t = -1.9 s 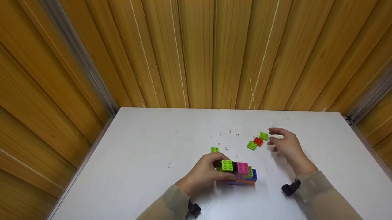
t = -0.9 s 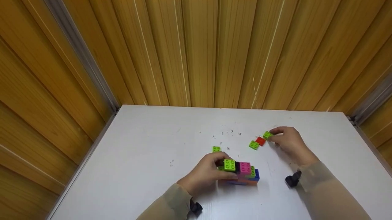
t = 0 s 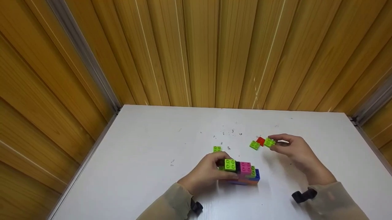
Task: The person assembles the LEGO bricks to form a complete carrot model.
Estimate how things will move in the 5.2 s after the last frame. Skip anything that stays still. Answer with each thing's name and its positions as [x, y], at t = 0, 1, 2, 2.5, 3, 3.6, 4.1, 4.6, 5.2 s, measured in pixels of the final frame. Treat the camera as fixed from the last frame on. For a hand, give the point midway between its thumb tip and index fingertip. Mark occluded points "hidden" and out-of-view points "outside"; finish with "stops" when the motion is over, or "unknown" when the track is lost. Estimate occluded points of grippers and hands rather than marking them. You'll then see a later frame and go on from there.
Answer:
lime green square LEGO plate: [269, 142] [256, 160] [252, 165] stops
left hand: [239, 173] [239, 173] [238, 173] [239, 173] [238, 173] [234, 165] [218, 149] stops
right hand: [272, 144] [260, 162] [252, 168] [251, 170] [250, 168] [249, 171] stops

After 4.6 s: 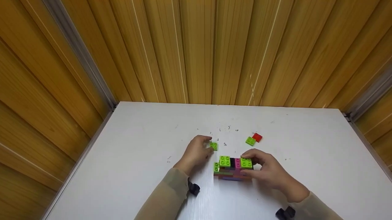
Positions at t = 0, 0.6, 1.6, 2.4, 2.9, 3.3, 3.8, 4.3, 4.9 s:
lime green square LEGO plate: [214, 146] [213, 147] [222, 144] [233, 154] [235, 157] stops
left hand: [216, 146] [216, 148] [226, 148] [236, 158] [238, 162] stops

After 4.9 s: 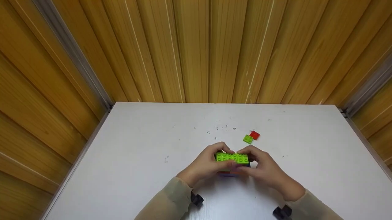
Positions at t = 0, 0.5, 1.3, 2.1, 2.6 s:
left hand: [238, 161] [237, 162] [236, 139] [247, 137] [249, 142]

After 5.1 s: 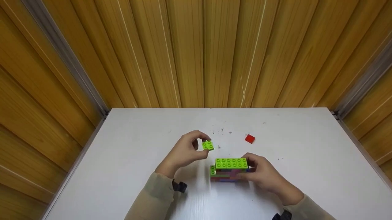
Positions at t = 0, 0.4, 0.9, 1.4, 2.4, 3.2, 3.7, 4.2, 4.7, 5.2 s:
lime green square LEGO plate: [208, 145] [212, 154] [215, 161] stops
left hand: [213, 149] [218, 159] [220, 165] [223, 166] [223, 167] [228, 173] stops
right hand: [239, 172] [239, 172] [239, 173] [239, 172] [240, 172] [239, 172] [238, 172] [252, 145] [256, 135] [253, 140]

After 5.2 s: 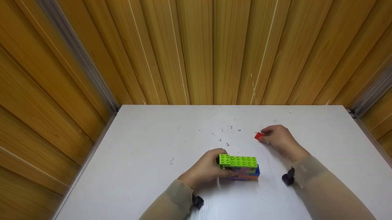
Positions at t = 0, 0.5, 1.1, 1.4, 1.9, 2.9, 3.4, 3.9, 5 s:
red square LEGO plate: [259, 136] [262, 135] [270, 139] [271, 143] [270, 147] [265, 154] [262, 159] [259, 161] [258, 161]
right hand: [263, 138] [265, 138] [272, 142] [272, 146] [271, 150] [268, 157] [262, 161] [260, 163] [259, 164]

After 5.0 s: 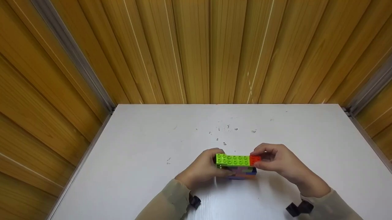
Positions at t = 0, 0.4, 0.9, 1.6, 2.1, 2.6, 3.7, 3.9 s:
multicolored LEGO model: [236, 167] [236, 167] [236, 167] [236, 167] [236, 167] [236, 164] [236, 147] [236, 146]
lime green square LEGO plate: [246, 161] [245, 160] [245, 161] [246, 161] [245, 161] [245, 156] [246, 134] [245, 131]
lime green square LEGO plate: [237, 160] [237, 160] [237, 160] [237, 161] [237, 160] [236, 155] [236, 133] [235, 130]
lime green square LEGO plate: [221, 158] [222, 159] [222, 158] [221, 158] [221, 158] [221, 153] [221, 129] [221, 128]
red square LEGO plate: [255, 160] [254, 160] [254, 160] [254, 160] [254, 160] [253, 155] [250, 130] [250, 127]
left hand: [234, 172] [234, 172] [234, 172] [235, 170] [224, 170] [220, 169] [220, 151] [221, 149]
right hand: [256, 162] [254, 162] [254, 162] [255, 163] [254, 173] [252, 168] [256, 150] [256, 148]

